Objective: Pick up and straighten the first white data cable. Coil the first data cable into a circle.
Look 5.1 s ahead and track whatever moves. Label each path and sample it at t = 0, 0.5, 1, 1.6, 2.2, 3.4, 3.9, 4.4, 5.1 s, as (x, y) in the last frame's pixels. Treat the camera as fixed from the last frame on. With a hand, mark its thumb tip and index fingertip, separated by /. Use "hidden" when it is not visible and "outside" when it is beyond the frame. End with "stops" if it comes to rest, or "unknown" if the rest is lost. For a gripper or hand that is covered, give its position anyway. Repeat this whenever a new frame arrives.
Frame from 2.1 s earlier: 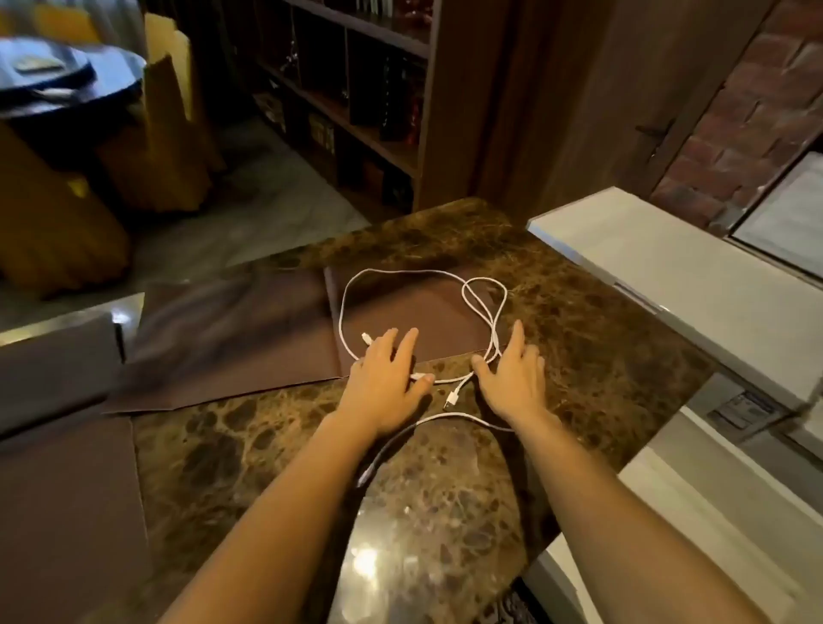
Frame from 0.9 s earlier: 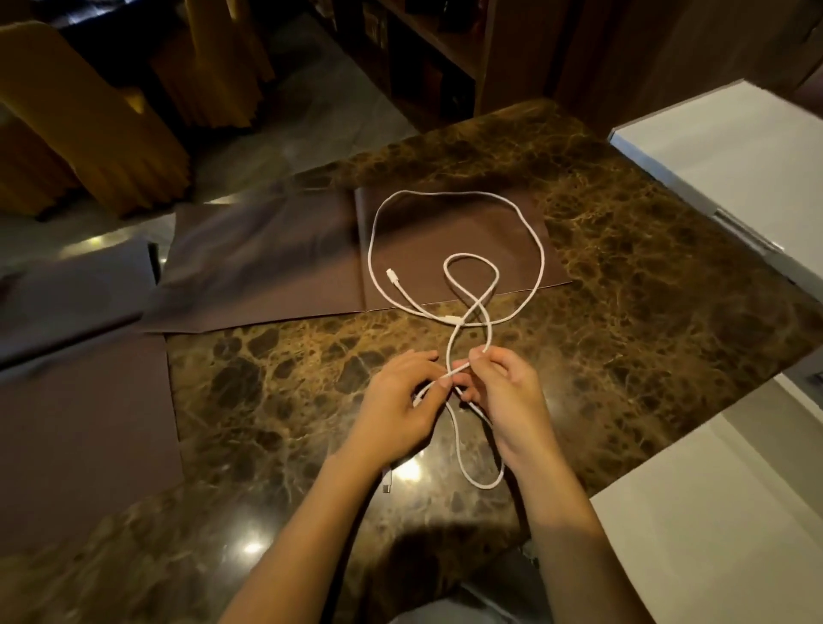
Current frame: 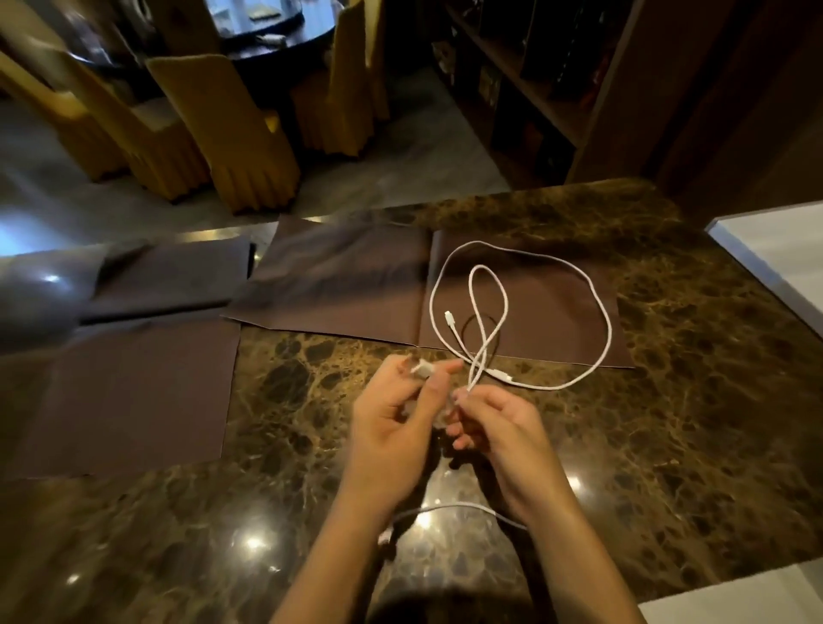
white data cable: (469, 383) (436, 374) (388, 350) (352, 328) (339, 309) hidden hidden hidden (315, 355)
left hand: (441, 372)/(460, 371) (468, 373)/(468, 401) (360, 351)/(361, 376) (332, 344)/(328, 349) (301, 335)/(309, 314) unknown
right hand: (456, 398)/(445, 409) (461, 359)/(443, 353) (612, 312)/(624, 290) (459, 300)/(455, 321) (485, 260)/(477, 285) unknown

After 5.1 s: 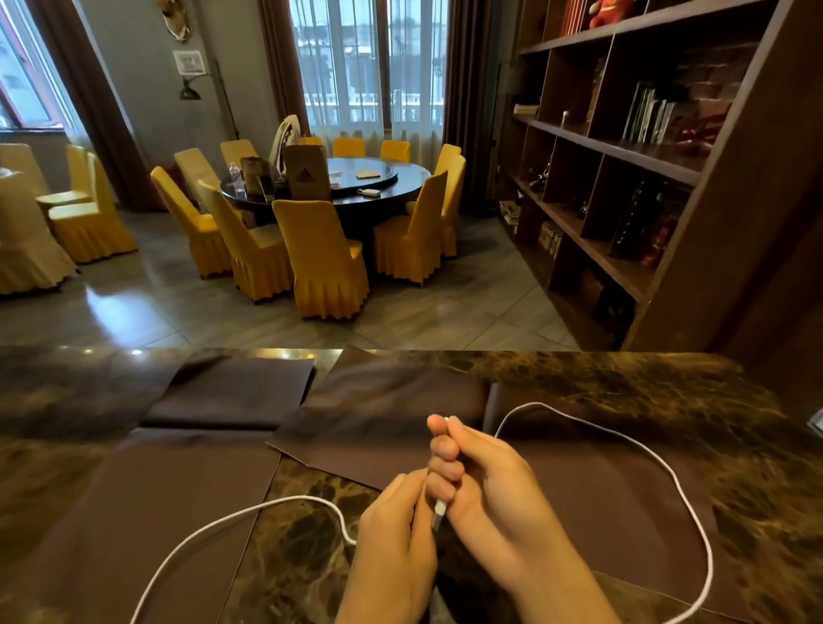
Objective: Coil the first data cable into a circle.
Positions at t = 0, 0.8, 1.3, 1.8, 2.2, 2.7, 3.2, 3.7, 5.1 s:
white data cable: (350, 538) (362, 608) outside outside outside outside outside outside (439, 524)
left hand: (430, 489)/(466, 495) (462, 592)/outside (433, 525)/(407, 601) (433, 526)/(420, 615) (429, 582)/outside outside outside outside (339, 508)/(375, 499)
right hand: (444, 422)/(417, 424) (464, 462)/(441, 458) (432, 555)/outside (434, 594)/outside (457, 566)/(430, 592) (524, 510)/(502, 523) (534, 507)/(519, 508) (482, 549)/(452, 577) (536, 518)/(535, 578)

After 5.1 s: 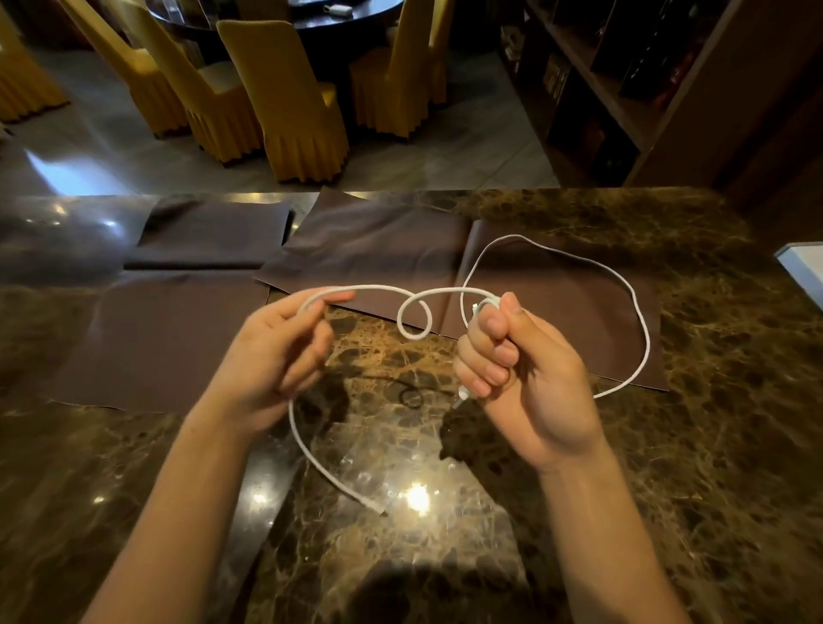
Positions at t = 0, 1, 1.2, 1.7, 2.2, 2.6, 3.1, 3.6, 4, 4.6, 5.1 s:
white data cable: (411, 309) (431, 351) (451, 407) (465, 346) (470, 416) (468, 345) (456, 358) (404, 391) (420, 374) (487, 360) (422, 400)
left hand: (322, 306)/(356, 299) (305, 253)/(322, 208) (430, 265)/(456, 227) (459, 268)/(462, 323) (460, 348)/(485, 378) (462, 360)/(482, 395) (454, 360)/(433, 424) (442, 276)/(386, 344) (437, 303)/(417, 358) (470, 396)/(470, 445) (449, 319)/(422, 377)
right hand: (498, 294)/(491, 332) (474, 293)/(458, 334) (455, 296)/(442, 338) (460, 301)/(436, 339) (492, 281)/(472, 304) (495, 249)/(479, 260) (444, 310)/(431, 348) (403, 342)/(375, 398) (420, 337)/(412, 388) (498, 290)/(472, 322) (410, 359)/(401, 402)

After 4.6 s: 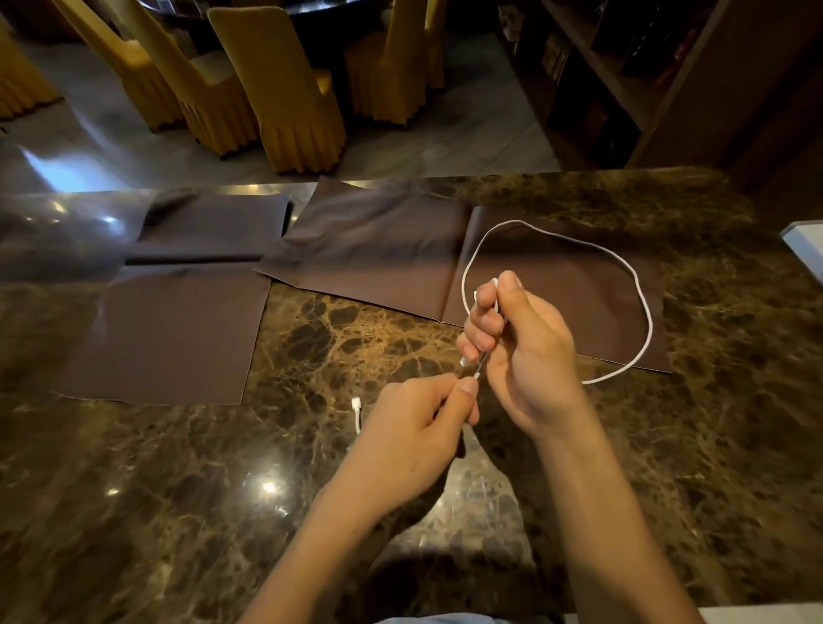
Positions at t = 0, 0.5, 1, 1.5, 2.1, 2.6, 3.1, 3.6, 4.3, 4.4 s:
white data cable: (489, 345) (425, 387) (393, 388) (485, 304) (472, 337) (465, 345) (436, 364) (428, 375) stops
left hand: (473, 381)/(473, 429) (450, 305)/(425, 363) (414, 280)/(382, 349) (431, 343)/(463, 367) (457, 339)/(483, 361) (440, 328)/(466, 302) (426, 354)/(434, 361) (397, 351)/(411, 374) (396, 339)/(411, 327) (414, 351)/(434, 342)
right hand: (499, 276)/(473, 307) (412, 346)/(404, 389) (381, 351)/(382, 423) (499, 274)/(486, 332) (487, 297)/(516, 380) (465, 300)/(496, 379) (428, 320)/(459, 387) (449, 310)/(445, 361) (442, 313)/(405, 369) (450, 313)/(427, 370)

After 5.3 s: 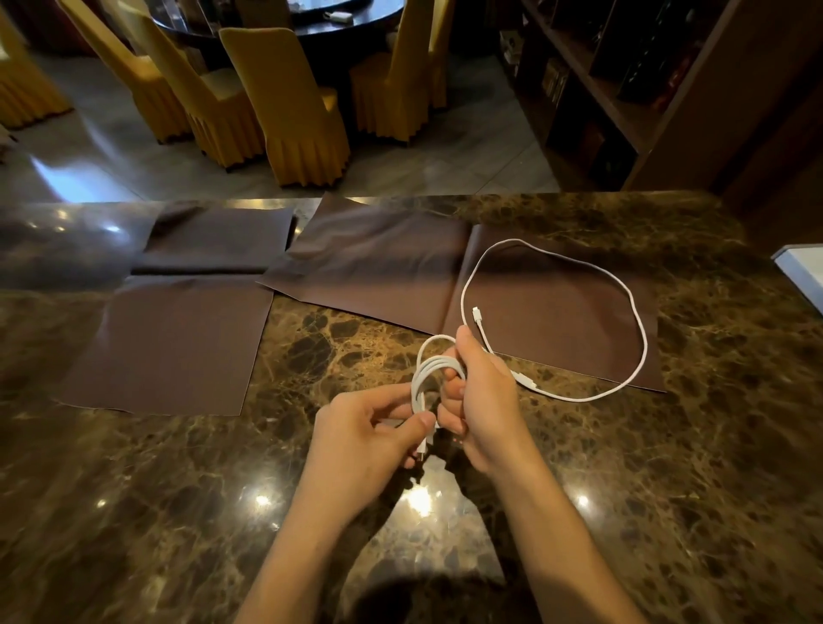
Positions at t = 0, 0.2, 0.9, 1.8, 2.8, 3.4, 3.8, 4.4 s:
white data cable: (433, 383) (439, 383) (440, 364) (434, 367) (414, 381) (416, 383) (419, 386) (415, 408)
left hand: (428, 414)/(429, 376) (429, 427)/(434, 396) (457, 361)/(451, 332) (408, 347)/(450, 377) (392, 350)/(406, 389) (384, 349)/(393, 384) (386, 349)/(400, 385) (383, 367)/(390, 401)
right hand: (459, 331)/(445, 374) (467, 326)/(462, 371) (455, 324)/(434, 367) (435, 323)/(430, 376) (427, 386)/(427, 382) (443, 393)/(432, 385) (427, 405)/(419, 365) (464, 382)/(441, 376)

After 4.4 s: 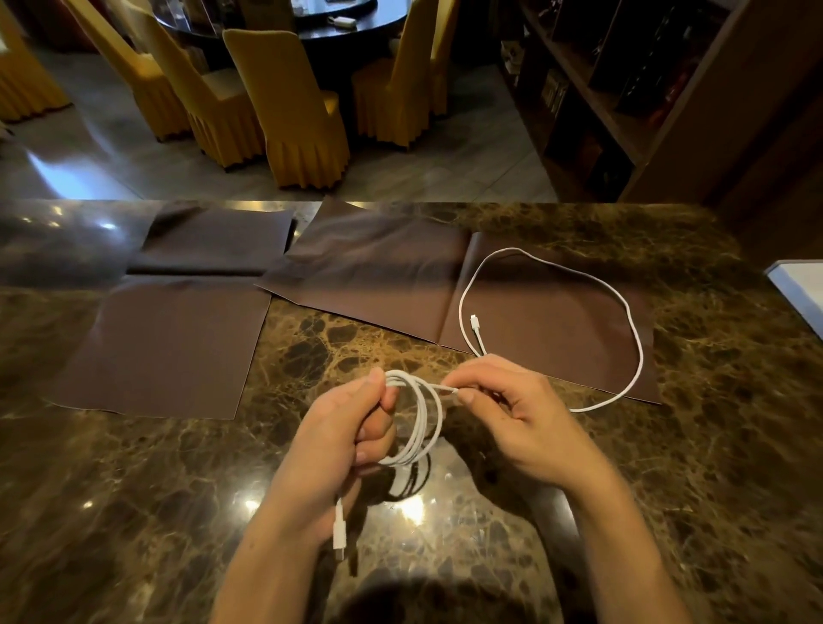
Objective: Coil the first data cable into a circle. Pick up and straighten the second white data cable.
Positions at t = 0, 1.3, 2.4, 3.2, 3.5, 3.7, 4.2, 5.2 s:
white data cable: (413, 417) (421, 414) (432, 395) (415, 411) (366, 389) (328, 372) (300, 375) (297, 374)
left hand: (381, 375)/(388, 409) (389, 371)/(418, 419) (375, 412)/(369, 460) (408, 390)/(411, 402) (358, 365)/(363, 381) (324, 351)/(327, 371) (305, 367)/(313, 338) (415, 365)/(424, 350)
right hand: (462, 391)/(439, 384) (418, 384)/(415, 369) (464, 356)/(442, 341) (433, 385)/(414, 366) (389, 374)/(383, 366) (352, 360)/(349, 355) (324, 367)/(335, 362) (485, 380)/(500, 356)

